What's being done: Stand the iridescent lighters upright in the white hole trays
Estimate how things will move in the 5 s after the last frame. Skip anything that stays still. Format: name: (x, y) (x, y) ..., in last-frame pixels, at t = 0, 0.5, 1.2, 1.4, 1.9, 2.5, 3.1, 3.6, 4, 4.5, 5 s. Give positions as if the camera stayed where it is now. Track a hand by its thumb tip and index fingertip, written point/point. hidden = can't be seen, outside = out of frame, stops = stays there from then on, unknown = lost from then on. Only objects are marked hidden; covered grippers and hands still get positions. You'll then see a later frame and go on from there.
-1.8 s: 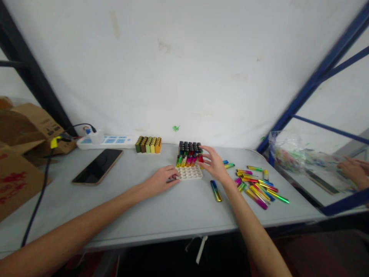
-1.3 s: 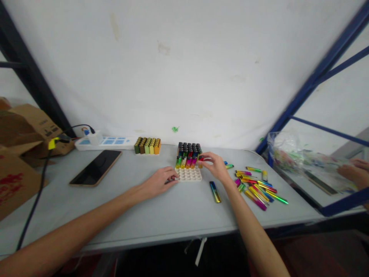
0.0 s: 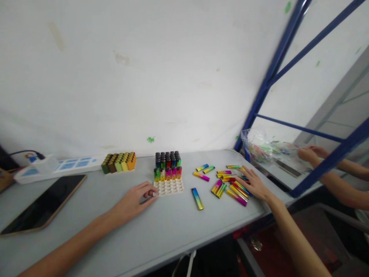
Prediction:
blue-gold iridescent lighter: hidden hidden (229, 173) (229, 173) (228, 174) (229, 170) (228, 165) (173, 174) (158, 177) (136, 182) (129, 181)
pile of iridescent lighters: (232, 185) (229, 183) (222, 178) (217, 178) (215, 179) (213, 182) stops

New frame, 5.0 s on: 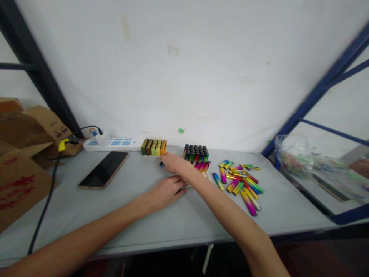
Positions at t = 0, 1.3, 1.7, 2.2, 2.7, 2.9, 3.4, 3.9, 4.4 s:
blue-gold iridescent lighter: (163, 164) (188, 168) stops
pink-gold iridescent lighter: (223, 175) (223, 175) (223, 175) (223, 175) (222, 173) (221, 172) (204, 166) (197, 165) (194, 165)
left hand: (186, 189)/(189, 188) (186, 187)/(187, 189) (186, 186)/(185, 188) (185, 182)/(185, 185) stops
right hand: (166, 164)/(162, 165) (190, 167)/(188, 165) (188, 168)/(186, 168) (227, 167)/(224, 166) unknown

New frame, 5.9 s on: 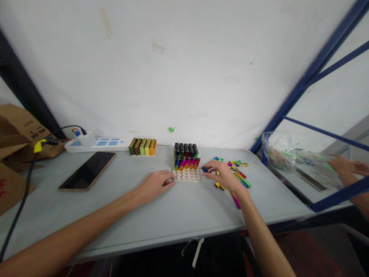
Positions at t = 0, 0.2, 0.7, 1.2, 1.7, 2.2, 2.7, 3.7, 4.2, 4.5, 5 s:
blue-gold iridescent lighter: (207, 170) (205, 170) (187, 163) stops
blue-gold iridescent lighter: hidden hidden (217, 163) (217, 163) (217, 163) (214, 164) (212, 162) (207, 163) (193, 166) stops
right hand: (203, 174)/(201, 172) (201, 174)/(200, 171) (186, 164)/(186, 161) (187, 165)/(184, 161) (213, 165)/(214, 158) (210, 168)/(212, 161) (204, 165)/(206, 155) (204, 165)/(203, 163) (194, 168)/(192, 163) (194, 170)/(192, 163) (209, 161)/(207, 157)

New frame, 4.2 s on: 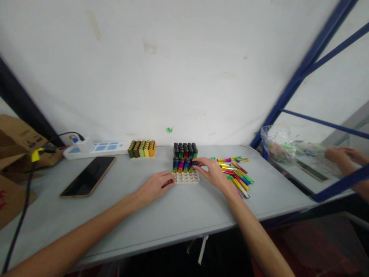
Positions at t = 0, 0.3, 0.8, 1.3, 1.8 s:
right hand: (194, 167)/(193, 162) (194, 169)/(192, 162) (209, 159)/(207, 155) (207, 170)/(207, 160) (204, 165)/(204, 156)

